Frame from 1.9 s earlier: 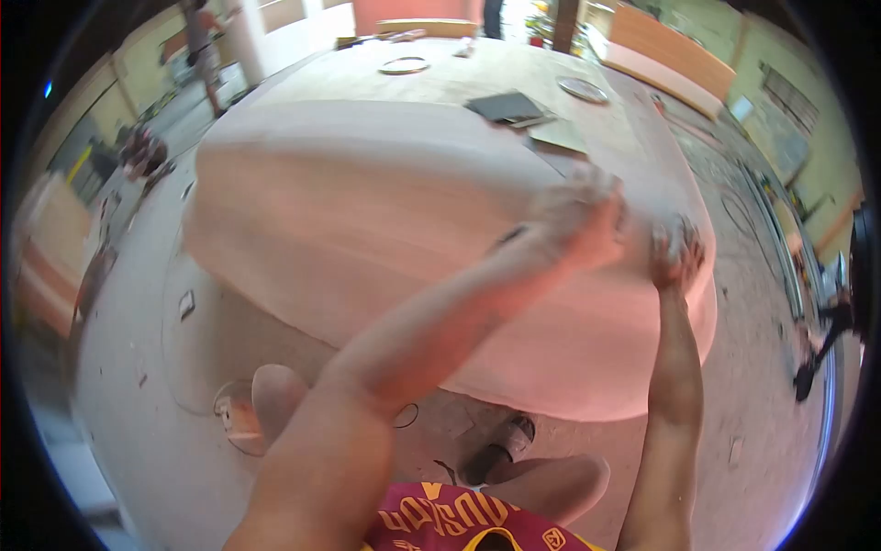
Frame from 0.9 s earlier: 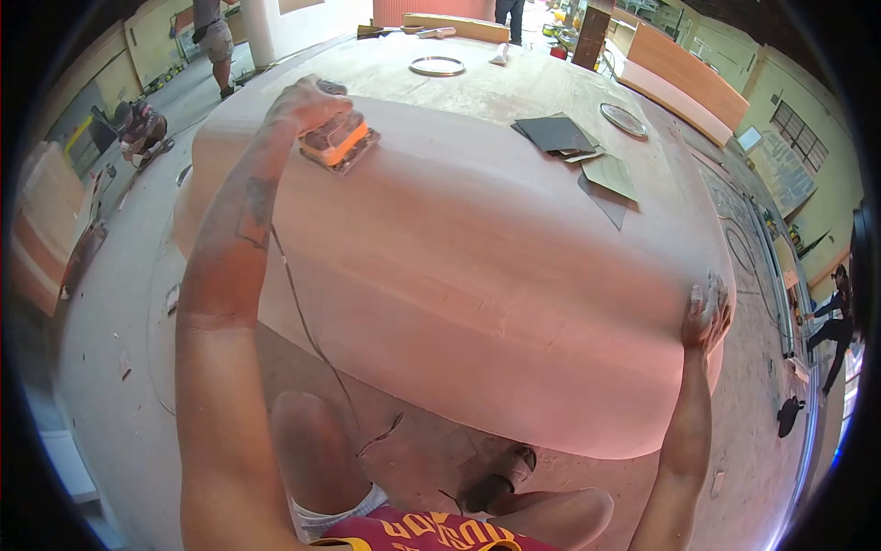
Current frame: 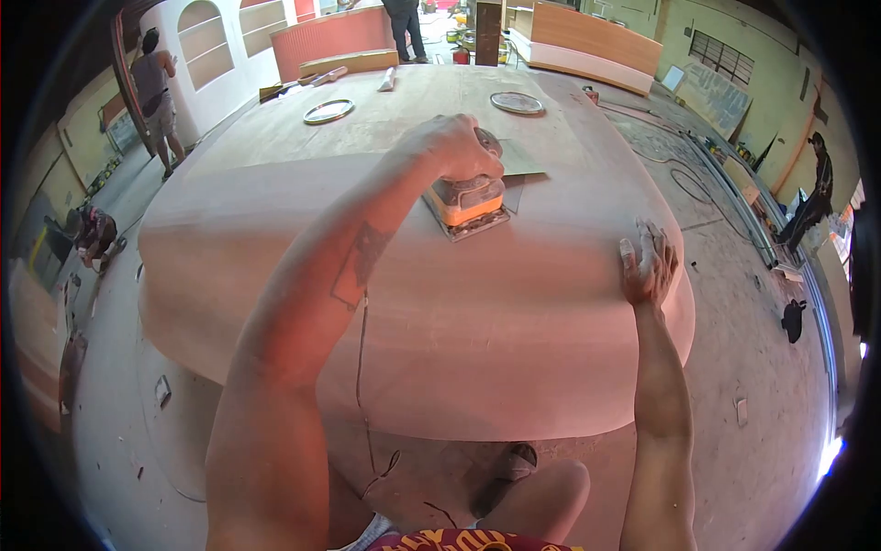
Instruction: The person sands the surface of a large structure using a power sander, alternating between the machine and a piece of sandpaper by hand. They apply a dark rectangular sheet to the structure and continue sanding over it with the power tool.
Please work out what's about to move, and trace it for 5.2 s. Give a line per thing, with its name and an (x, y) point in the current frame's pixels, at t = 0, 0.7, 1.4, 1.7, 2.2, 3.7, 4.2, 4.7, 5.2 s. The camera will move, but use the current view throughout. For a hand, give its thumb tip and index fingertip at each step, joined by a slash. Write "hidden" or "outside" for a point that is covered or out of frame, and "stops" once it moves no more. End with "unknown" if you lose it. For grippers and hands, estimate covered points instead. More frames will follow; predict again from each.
orange and grey power sander: (468, 196) (281, 191) (267, 182) (347, 163) (553, 185) (435, 151) (438, 162) (475, 157) (480, 154)
black sandpaper sheet with green back: (524, 165) (524, 165) (443, 121) stops
pile of dark sandpaper sheets: (442, 145) (442, 145) (396, 119) stops
left hand: (489, 171)/(461, 131) (280, 163)/(266, 154) (269, 156)/(259, 148) (354, 135)/(343, 121) (580, 166)/(562, 133) (453, 130)/(434, 116) (447, 137)/(433, 114) (499, 139)/(476, 118) (504, 136)/(479, 122)
right hand: (626, 244)/(644, 221) (498, 219)/(510, 176) (420, 157)/(412, 137) (545, 181)/(551, 161) (646, 189)/(653, 188) (643, 186)/(648, 195) stops

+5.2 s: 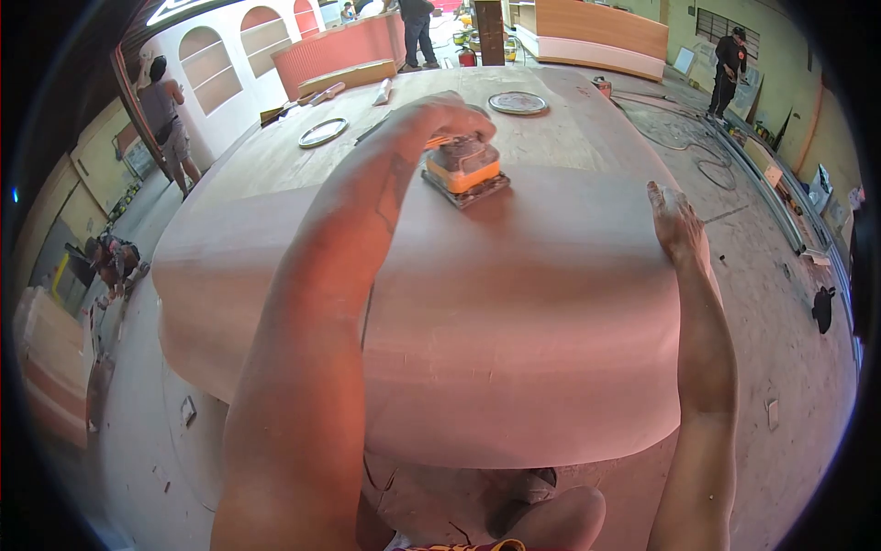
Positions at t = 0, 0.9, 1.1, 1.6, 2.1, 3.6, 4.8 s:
orange and grey power sander: (465, 165) (292, 232) (375, 223) (369, 231) (240, 244) (281, 497) (316, 474)
black sandpaper sheet with green back: (441, 129) (441, 129) (441, 129) (441, 129) (441, 129) outside outside
left hand: (488, 144)/(464, 130) (286, 206)/(278, 191) (374, 189)/(360, 159) (377, 214)/(367, 177) (232, 226)/(227, 212) (287, 508)/(245, 480) (292, 480)/(282, 463)
right hand: (656, 184)/(664, 193) (648, 185)/(662, 184) (650, 183)/(664, 186) (654, 186)/(665, 191) (627, 193)/(646, 181) outside (432, 536)/(433, 503)

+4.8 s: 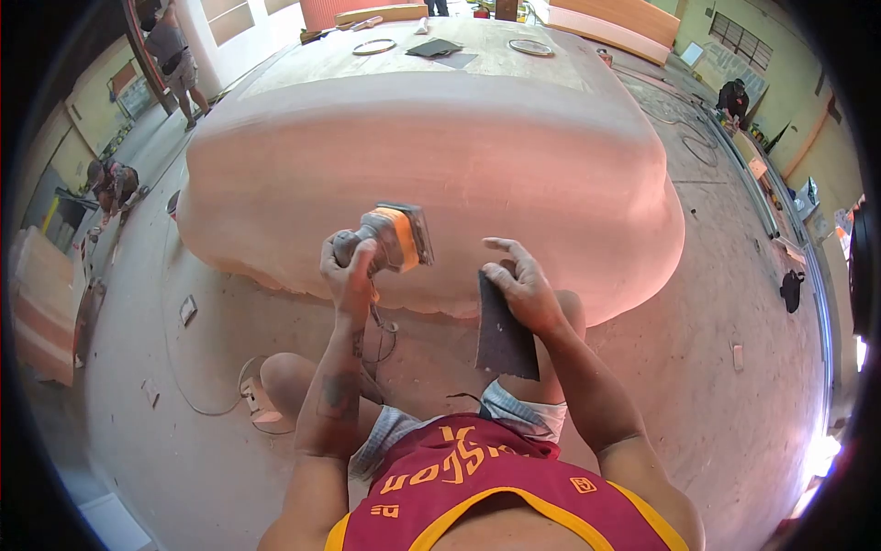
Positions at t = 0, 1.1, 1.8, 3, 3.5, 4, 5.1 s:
orange and grey power sander: (387, 238) (377, 217) (378, 206) (488, 212) (511, 228) (509, 238) (510, 237)
black sandpaper sheet with green back: (505, 331) (540, 256) (545, 237) (580, 285) (594, 246) (560, 218) (584, 228)
left hand: (366, 241)/(354, 235) (352, 215)/(356, 218) (376, 215)/(352, 208) (511, 222)/(470, 216) (539, 257)/(495, 235) (500, 251)/(476, 237) (506, 230)/(485, 223)
right hand: (489, 266)/(487, 245) (511, 228)/(495, 233) (569, 224)/(537, 212) (602, 244)/(578, 239) (627, 224)/(613, 230) (587, 199)/(603, 193) (527, 232)/(537, 227)

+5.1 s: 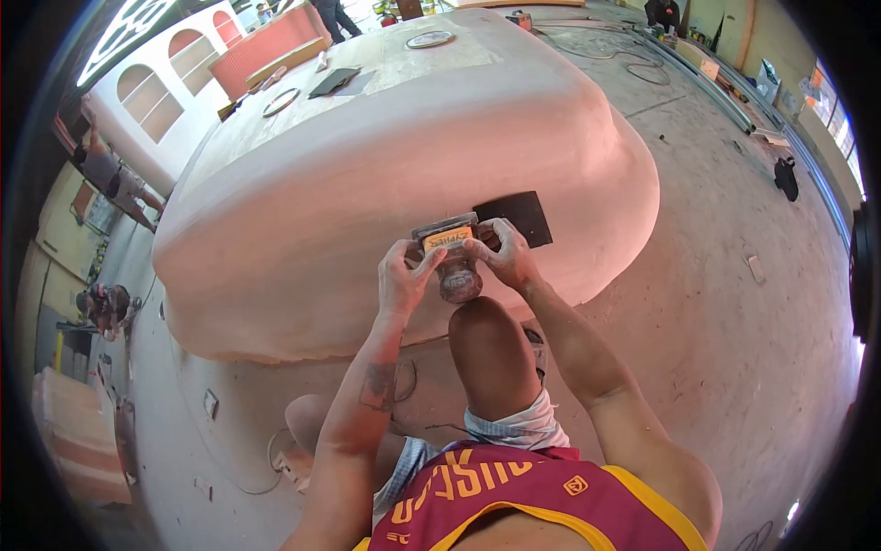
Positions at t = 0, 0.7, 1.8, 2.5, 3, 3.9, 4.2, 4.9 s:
orange and grey power sander: (452, 253) (448, 256) (452, 256) (453, 257) (449, 259) (449, 254) (448, 255) (433, 269)
worn sandpaper sheet: hidden hidden hidden hidden (445, 224) (446, 218) (445, 206) (473, 157)
left hand: (442, 249)/(422, 248) (442, 249)/(428, 257) (418, 248)/(433, 249) (422, 277)/(411, 280) (420, 236)/(410, 246) (427, 243)/(420, 216) (461, 251)/(403, 227) (457, 288)/(453, 268)
right hand: (466, 243)/(480, 231) (458, 248)/(478, 246) (481, 230)/(465, 247) (481, 254)/(491, 241) (469, 220)/(481, 222) (470, 202)/(475, 211) (467, 181)/(469, 187) (509, 137)/(503, 142)

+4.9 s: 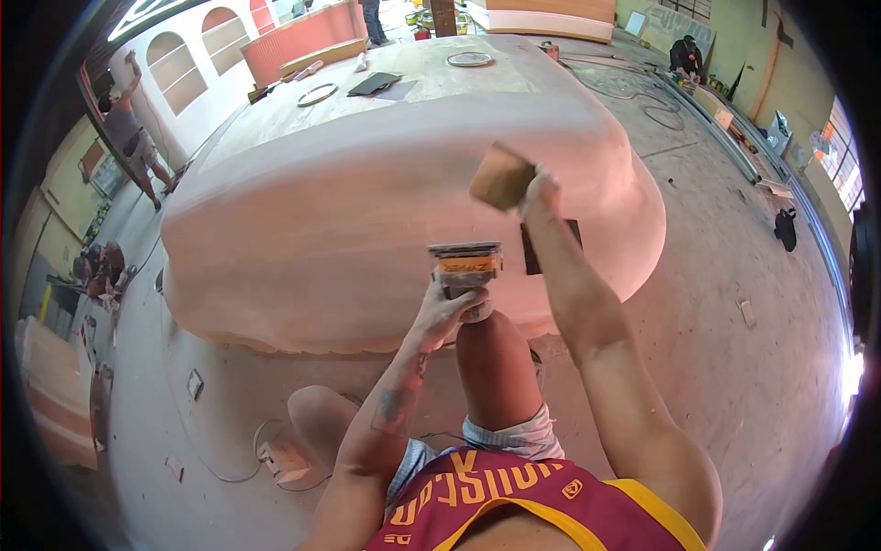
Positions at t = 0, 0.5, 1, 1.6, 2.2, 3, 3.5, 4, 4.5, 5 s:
orange and grey power sander: (467, 273) (447, 272) (474, 264) stops
black sandpaper sheet with green back: (551, 245) (551, 245) (561, 247) (513, 194) (462, 203) (460, 204) (457, 211) stops
worn sandpaper sheet: (501, 178) (657, 356) hidden hidden hidden hidden hidden hidden hidden hidden
left hand: (485, 294)/(480, 276) (459, 286)/(454, 273) (490, 271)/(484, 260) (439, 244)/(437, 238) (437, 242)/(432, 244) (437, 243)/(430, 246) (435, 244)/(430, 250) (435, 245)/(433, 248) (437, 246)/(433, 250) (449, 261)/(445, 247)
right hand: (538, 164)/(530, 167) (621, 290)/(624, 282) (559, 258)/(564, 219) (539, 187)/(526, 179) (490, 220)/(486, 205) (490, 224)/(495, 225) (492, 223)/(492, 227) (493, 228)/(495, 230) (491, 229)/(495, 228) (470, 227)/(468, 225)

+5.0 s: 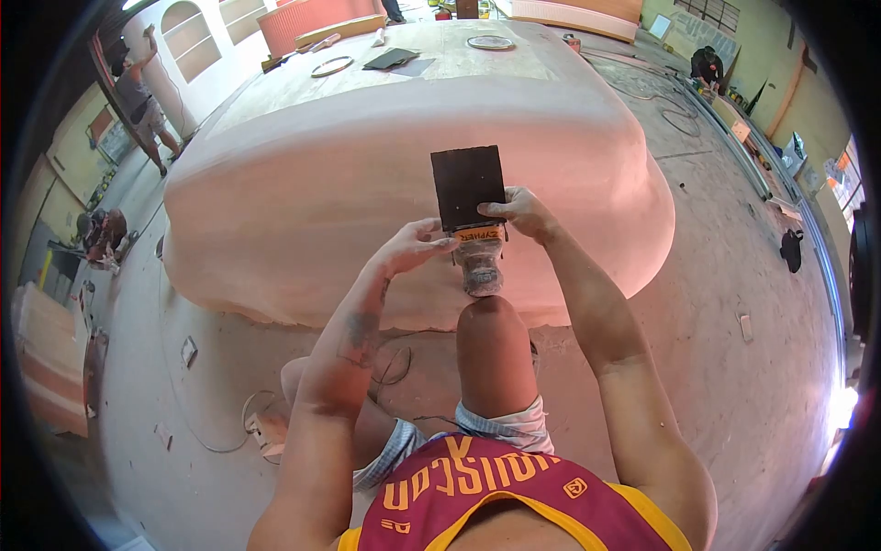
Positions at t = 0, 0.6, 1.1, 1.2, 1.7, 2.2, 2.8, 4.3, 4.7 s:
orange and grey power sander: (479, 253) (479, 255) (479, 256) (478, 255) (478, 254) (484, 250) (484, 236) (482, 257) (474, 255)
black sandpaper sheet with green back: (468, 187) (467, 186) (466, 186) (466, 186) (468, 194) (476, 198) (476, 197) (481, 225) (472, 225)
left hand: (455, 241)/(452, 227) (452, 254)/(455, 229) (446, 250)/(454, 224) (445, 250)/(452, 225) (441, 232)/(435, 213) (501, 255)/(470, 220) (499, 237)/(456, 211) (477, 259)/(469, 233) (466, 262)/(461, 228)
right hand: (479, 208)/(477, 206) (478, 209)/(473, 204) (477, 211)/(473, 206) (477, 211)/(474, 206) (477, 208)/(474, 203) (505, 265)/(499, 264) (475, 289)/(504, 238) (505, 289)/(503, 270) (484, 297)/(488, 279)

